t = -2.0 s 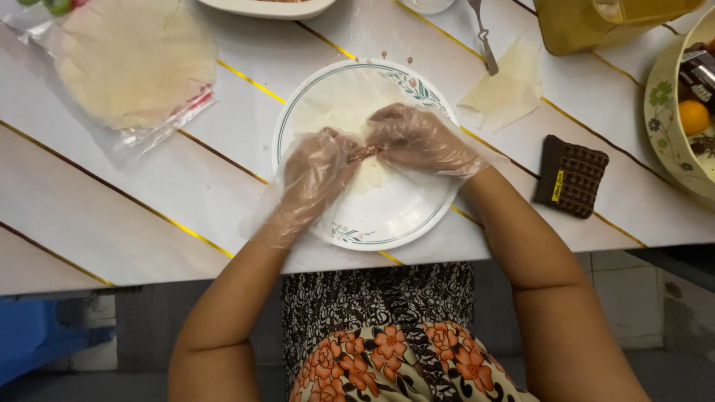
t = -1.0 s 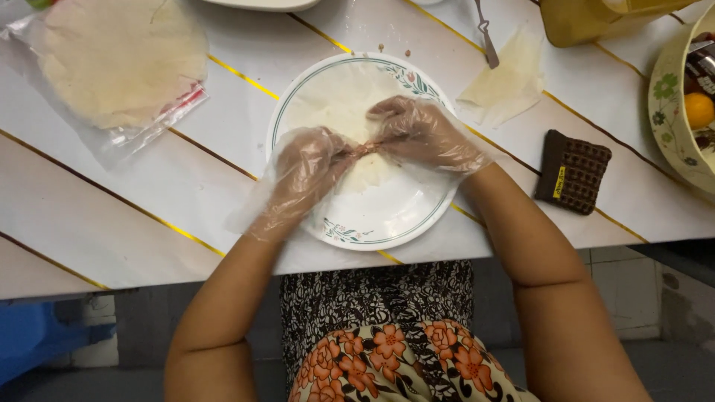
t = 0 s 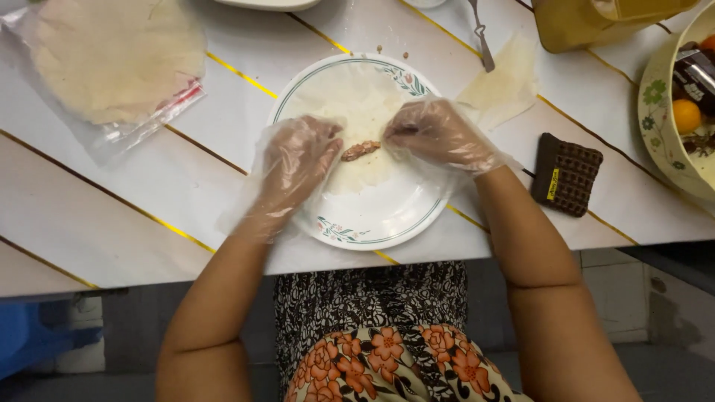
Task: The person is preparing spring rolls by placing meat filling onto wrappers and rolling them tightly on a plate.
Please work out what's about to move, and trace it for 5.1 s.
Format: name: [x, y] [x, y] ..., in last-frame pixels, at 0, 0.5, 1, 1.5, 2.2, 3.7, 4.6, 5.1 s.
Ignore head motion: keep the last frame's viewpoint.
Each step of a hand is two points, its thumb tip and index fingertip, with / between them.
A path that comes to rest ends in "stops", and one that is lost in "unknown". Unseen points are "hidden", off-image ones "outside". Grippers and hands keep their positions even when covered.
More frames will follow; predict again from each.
left hand: [340, 142]/[337, 133] [348, 161]/[347, 158] [355, 148]/[352, 140] [356, 157]/[359, 150] [357, 156]/[359, 141] [361, 156]/[356, 147] [346, 128]/[336, 115] [263, 89]/[228, 64]
right hand: [389, 146]/[385, 141] [376, 145]/[375, 138] [371, 152]/[362, 146] [374, 152]/[362, 140] [368, 155]/[355, 143] [380, 141]/[362, 120] [366, 153]/[353, 128] [315, 187]/[301, 166]

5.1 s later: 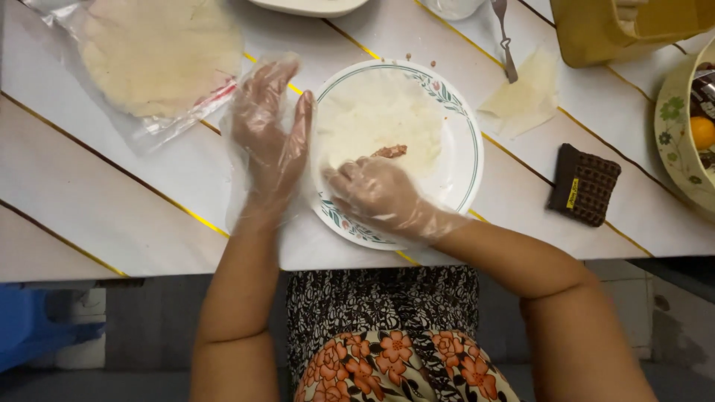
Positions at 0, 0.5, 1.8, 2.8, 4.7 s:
thin spring roll wrapper: [378, 132] [389, 122] [398, 133] [397, 131] [380, 127]
left hand: [304, 91]/[277, 67] [306, 101]/[316, 87] [346, 118]/[366, 114] [383, 143]/[379, 141] [349, 117]/[334, 124]
right hand: [341, 188]/[327, 168] [364, 163]/[355, 148] [438, 106]/[443, 92] [430, 110]/[421, 86] [385, 175]/[386, 159]

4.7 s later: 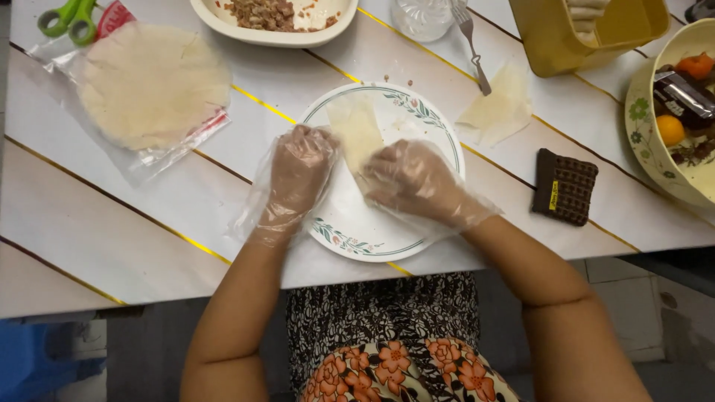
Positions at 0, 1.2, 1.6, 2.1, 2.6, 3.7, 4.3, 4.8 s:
left hand: [334, 137]/[321, 145] [358, 157]/[349, 158] [358, 154]/[350, 161] [348, 125]/[348, 128] [348, 117]/[344, 125] [343, 131]/[316, 69] [337, 139]/[313, 70] [336, 119]/[303, 68]
right hand: [370, 189]/[370, 174] [387, 180]/[386, 181] [390, 176]/[385, 171] [388, 180]/[389, 175] [390, 173]/[396, 173] [389, 36]/[409, 21] [382, 137]/[351, 116] [380, 145]/[337, 127]

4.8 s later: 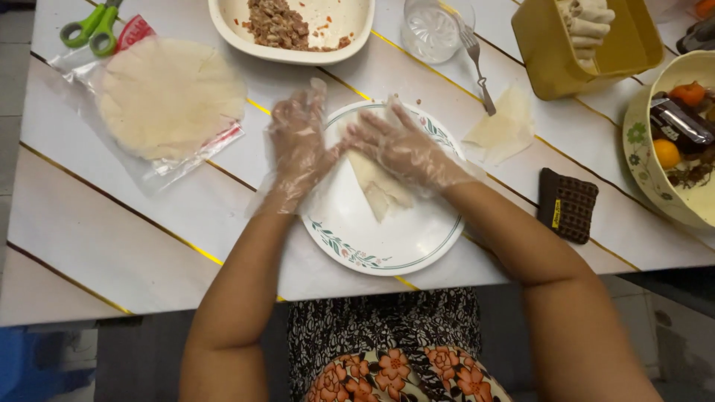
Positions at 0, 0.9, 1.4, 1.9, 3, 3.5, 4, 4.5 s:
left hand: [351, 136]/[322, 87] [330, 121]/[300, 72] [353, 141]/[313, 76] [362, 158]/[323, 77] [355, 161]/[322, 86] [357, 162]/[326, 85] [358, 159]/[329, 82] [351, 152]/[318, 78]
right hand: [392, 161]/[350, 143] [401, 117]/[355, 113] [438, 86]/[438, 32] [425, 125]/[405, 110] [404, 124]/[369, 133] [423, 166]/[397, 126] [440, 127]/[384, 97] [477, 39]/[465, 8]

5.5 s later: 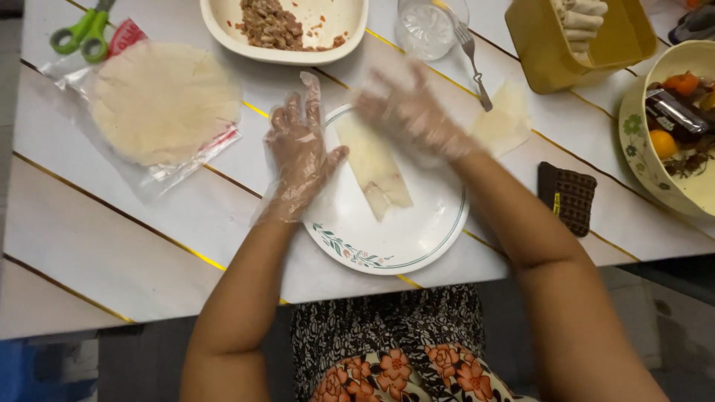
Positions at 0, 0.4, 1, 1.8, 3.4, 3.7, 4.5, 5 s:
left hand: [342, 154]/[313, 85] [346, 148]/[304, 74] [347, 165]/[317, 91] [341, 156]/[311, 84] [365, 181]/[351, 106] [369, 184]/[362, 139] [379, 195]/[370, 185] [380, 189]/[377, 185]
right hand: [398, 107]/[371, 97] [444, 35]/[446, 15] [430, 125]/[393, 125] [399, 156]/[372, 147] [418, 171]/[378, 179] [413, 193]/[387, 200] [402, 193]/[391, 186] [394, 182]/[393, 179]

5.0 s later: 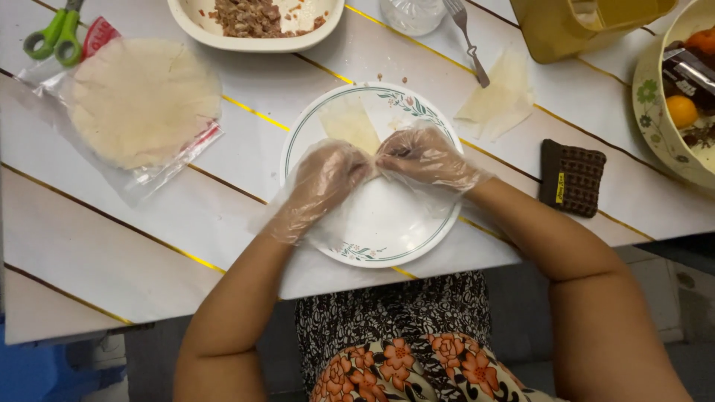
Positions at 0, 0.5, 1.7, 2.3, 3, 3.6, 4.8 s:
thin spring roll wrapper: [357, 136] [362, 140] [356, 136] [355, 131] [350, 126] [350, 124] [348, 118]
left hand: [367, 173]/[364, 168] [367, 169]/[364, 164] [364, 173]/[360, 166] [358, 165]/[353, 163] [354, 158]/[349, 157] [349, 142]/[344, 143] [340, 135]/[334, 141]
right hand: [378, 165]/[378, 162] [389, 133]/[391, 123] [373, 177]/[369, 167] [371, 165]/[366, 158] [370, 161]/[361, 152] [358, 145]/[356, 136] [355, 141]/[352, 137]

